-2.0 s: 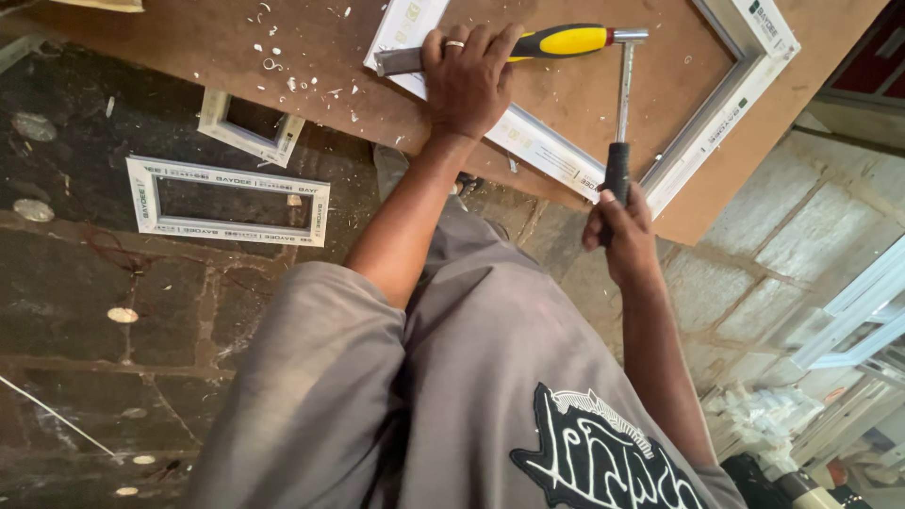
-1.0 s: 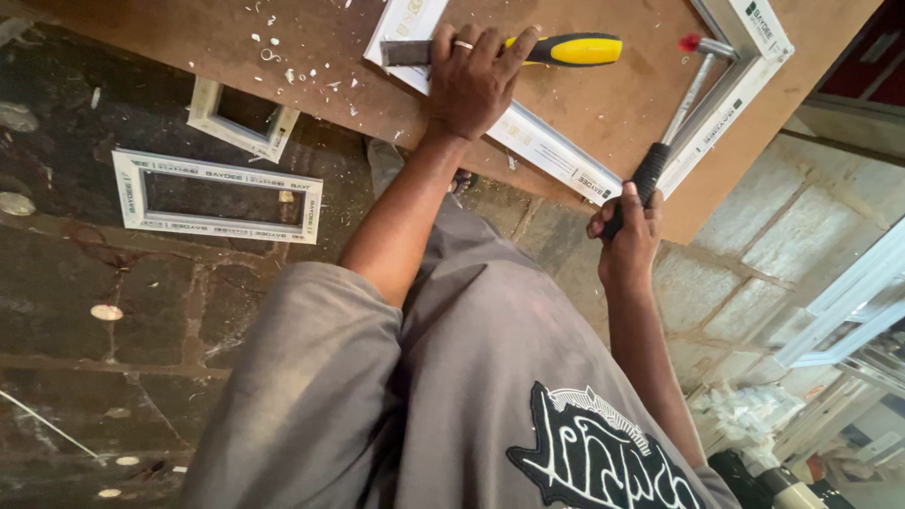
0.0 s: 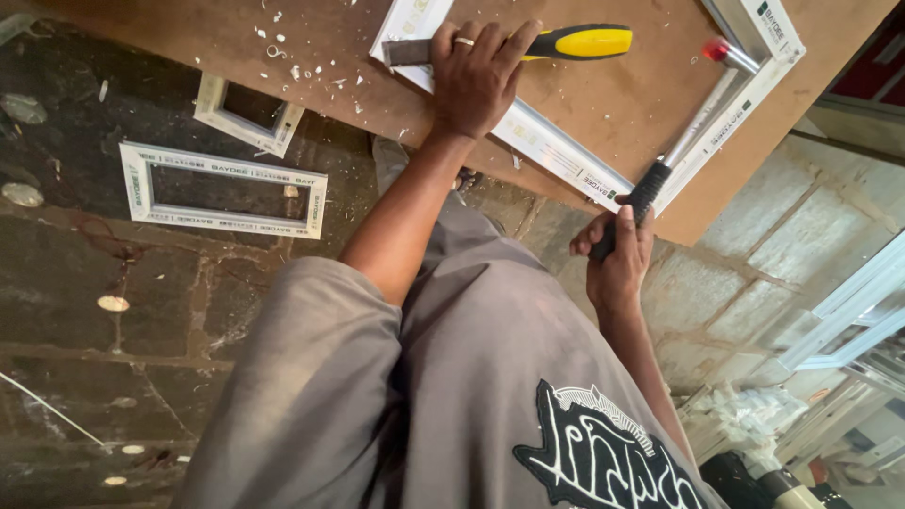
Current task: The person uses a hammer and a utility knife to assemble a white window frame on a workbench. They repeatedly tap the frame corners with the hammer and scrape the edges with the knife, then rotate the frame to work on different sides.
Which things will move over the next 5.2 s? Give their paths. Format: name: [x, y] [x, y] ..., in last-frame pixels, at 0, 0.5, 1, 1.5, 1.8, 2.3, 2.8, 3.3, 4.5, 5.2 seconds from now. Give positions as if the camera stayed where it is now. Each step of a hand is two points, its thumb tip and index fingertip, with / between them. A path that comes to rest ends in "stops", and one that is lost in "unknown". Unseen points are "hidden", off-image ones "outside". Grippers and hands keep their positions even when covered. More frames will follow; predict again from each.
small hammer with red tip and black grip: [679, 147] [666, 142] [627, 147] [682, 143] [611, 137] [666, 170] [668, 141] [610, 152] [687, 175] [687, 175]
chisel with yellow and black handle: [508, 47] [502, 47] [496, 45] [491, 36] [469, 14] [397, 126] [308, 237] [324, 174] [475, 152] [578, 212]
left hand: [518, 54]/[534, 17] [516, 55]/[528, 16] [511, 56]/[523, 16] [505, 48]/[516, 7] [488, 26]/outside [411, 123]/[409, 102] [323, 237]/[298, 224] [349, 172]/[326, 151] [478, 166]/[503, 175] [468, 153]/[494, 116]
right hand: [626, 210]/[619, 200] [636, 208]/[626, 201] [609, 211]/[607, 206] [626, 194]/[620, 193] [588, 199]/[589, 197] [641, 218]/[655, 212] [637, 145]/[624, 150] [578, 179]/[580, 166] [491, 209]/[510, 194] [547, 245]/[542, 254]

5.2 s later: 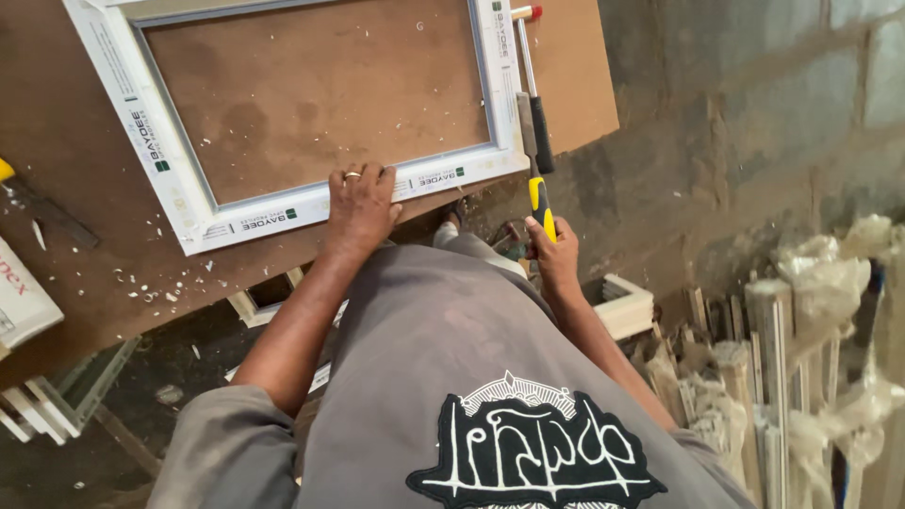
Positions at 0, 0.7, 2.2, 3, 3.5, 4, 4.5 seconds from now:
chisel with yellow and black handle: [534, 173] [573, 167] [553, 85] [584, 117] [533, 116] [472, 100] [480, 139]
left hand: [399, 210]/[390, 171] [387, 45]/[380, 46] [207, 394]/[208, 392] [504, 117]/[461, 90] [344, 168]/[344, 184] [205, 189]/[180, 193] [229, 184]/[223, 193]
right hand: [530, 221]/[537, 230] [578, 210]/[583, 214] [569, 129]/[578, 133] [593, 161]/[597, 164] [556, 150]/[563, 155] [507, 143]/[511, 147] [506, 182]/[511, 189]

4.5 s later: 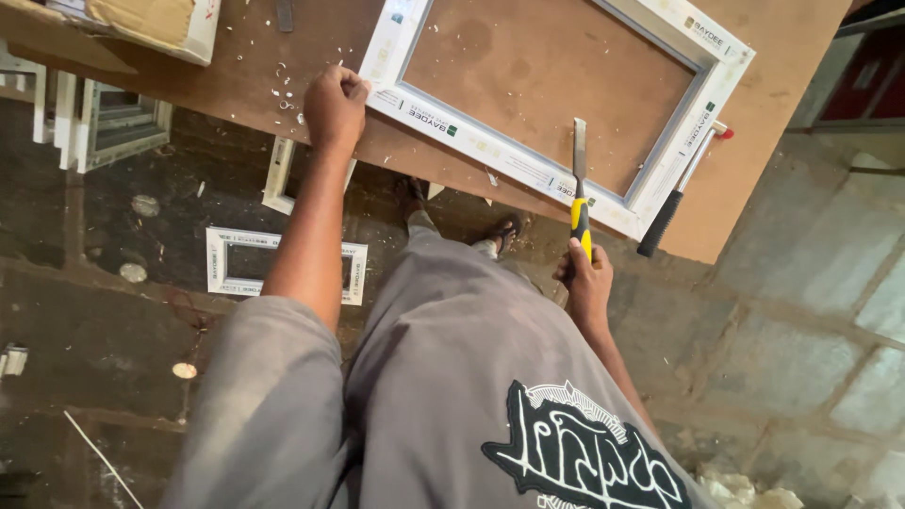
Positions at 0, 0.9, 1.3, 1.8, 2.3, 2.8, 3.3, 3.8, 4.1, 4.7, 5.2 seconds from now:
chisel with yellow and black handle: [580, 195] [569, 187] [601, 193] [650, 253] [652, 230] [646, 184] [663, 205] [620, 207] [581, 202] [573, 202] [572, 215]
large white rectangular window frame: [549, 85] [549, 85] [549, 85] [549, 85] [528, 76] [468, 65] [469, 74] [509, 80] [539, 122] stops
left hand: [370, 77]/[358, 81] [365, 107]/[359, 105] [507, 191]/[507, 161] [588, 214]/[569, 162] [564, 209]/[555, 154] [424, 228]/[429, 169] [500, 175]/[519, 152] [461, 188]/[505, 161] [588, 226]/[622, 215] [515, 228]/[522, 200] [581, 233]/[609, 213]
right hand: [575, 243]/[573, 251] [570, 233]/[566, 243] [596, 240]/[590, 250] [631, 291]/[625, 298] [634, 272]/[630, 277] [632, 227]/[630, 229] [641, 249]/[642, 251] [611, 260]/[619, 257] [597, 253]/[614, 231] [617, 243]/[597, 226] [612, 253]/[609, 224]

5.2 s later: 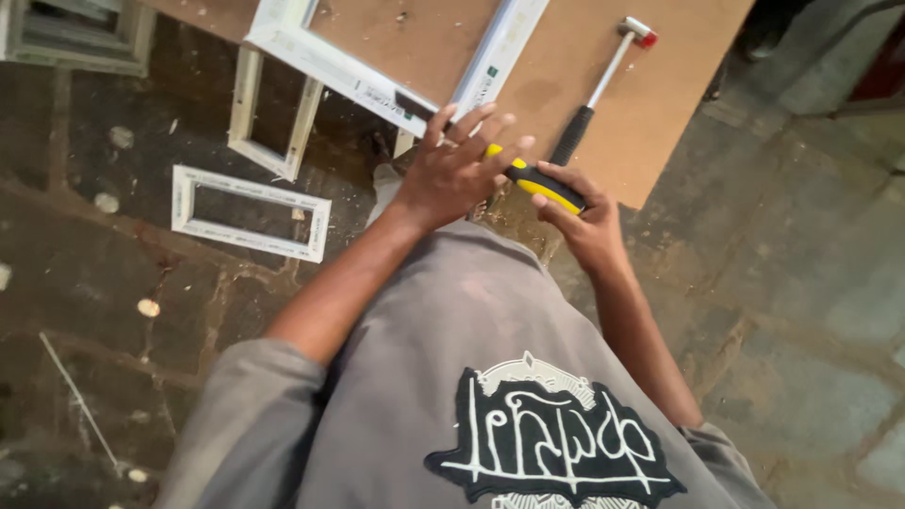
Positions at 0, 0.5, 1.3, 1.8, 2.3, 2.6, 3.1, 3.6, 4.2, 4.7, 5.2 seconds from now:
small hammer with red tip and black grip: [591, 103] [598, 101] [583, 155] [527, 184] [530, 181] [540, 179] [552, 150] [521, 144] [556, 133] [532, 135] [524, 132]
chisel with yellow and black handle: [491, 153] [419, 171] [440, 69] [462, 76] [469, 72] [456, 76] [424, 57] stops
left hand: [498, 172]/[522, 145] [428, 166]/[444, 152] [449, 77]/[455, 42] [463, 79]/[482, 47] [478, 86]/[474, 45] [464, 92]/[461, 53] [438, 65]/[422, 48] [430, 59]/[412, 42] [429, 64]/[414, 47] stops
right hand: [537, 202]/[541, 172] [566, 143]/[599, 128] [593, 193]/[571, 201] [542, 232]/[543, 240] [533, 236]/[541, 233] [537, 226]/[552, 213] [540, 199]/[543, 194] [530, 190]/[525, 190] [532, 175]/[538, 171] [512, 183]/[519, 181] [518, 185]/[529, 168]

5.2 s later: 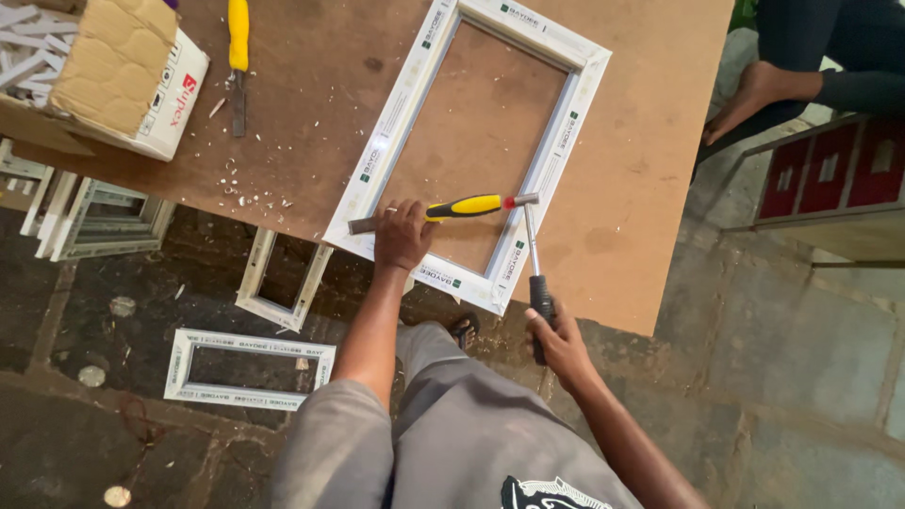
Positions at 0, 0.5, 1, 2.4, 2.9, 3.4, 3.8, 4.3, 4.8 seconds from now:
small hammer with red tip and black grip: [536, 273] [591, 260] [566, 268] [557, 258] [581, 252] [557, 259] [573, 254] [552, 261] [546, 260]
chisel with yellow and black handle: [426, 215] [441, 206] [444, 204] [441, 204] [438, 204] [436, 204] stops
left hand: [437, 222]/[423, 211] [450, 213]/[437, 195] [456, 208]/[441, 186] [453, 211]/[440, 191] [453, 212]/[438, 193] [452, 212]/[437, 197] stops
right hand: [530, 314]/[535, 298] [572, 306]/[572, 295] [555, 314]/[557, 306] [555, 300]/[552, 291] [573, 293]/[566, 283] [554, 298]/[550, 293] [564, 292]/[562, 290] [547, 302]/[545, 296] [546, 301]/[541, 295]

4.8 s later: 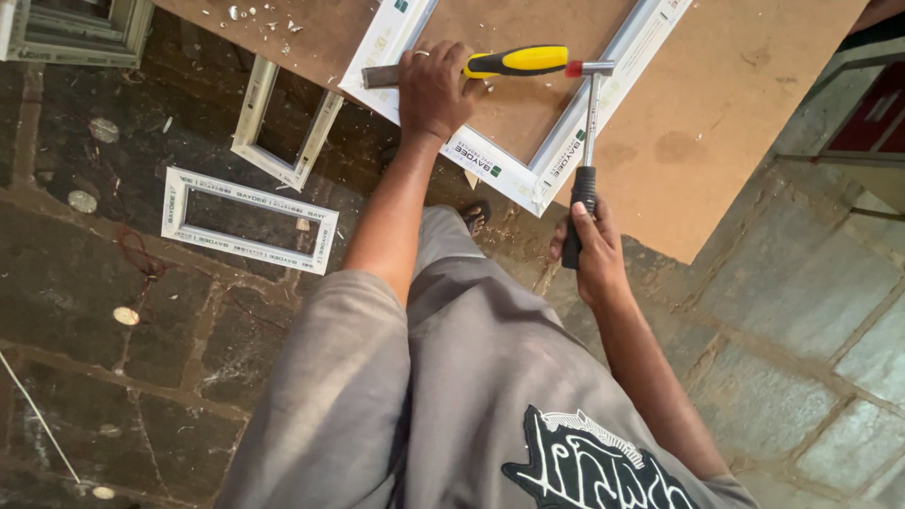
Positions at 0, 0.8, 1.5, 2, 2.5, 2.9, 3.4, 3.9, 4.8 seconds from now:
small hammer with red tip and black grip: [587, 161] [606, 167] [589, 164] [624, 153] [599, 154] [618, 156] [590, 158] [618, 152] [611, 154]
left hand: [485, 82]/[467, 58] [485, 78]/[468, 53] [489, 76]/[471, 49] [484, 76]/[469, 52] [467, 63]/[464, 50] [464, 61]/[465, 48] stops
right hand: [576, 208]/[571, 200] [588, 210]/[581, 203] [579, 207]/[572, 204] [608, 194]/[602, 192] [590, 197]/[585, 190] [603, 198]/[597, 198] [582, 206]/[575, 193] [598, 195]/[593, 195] [596, 202]/[590, 191]

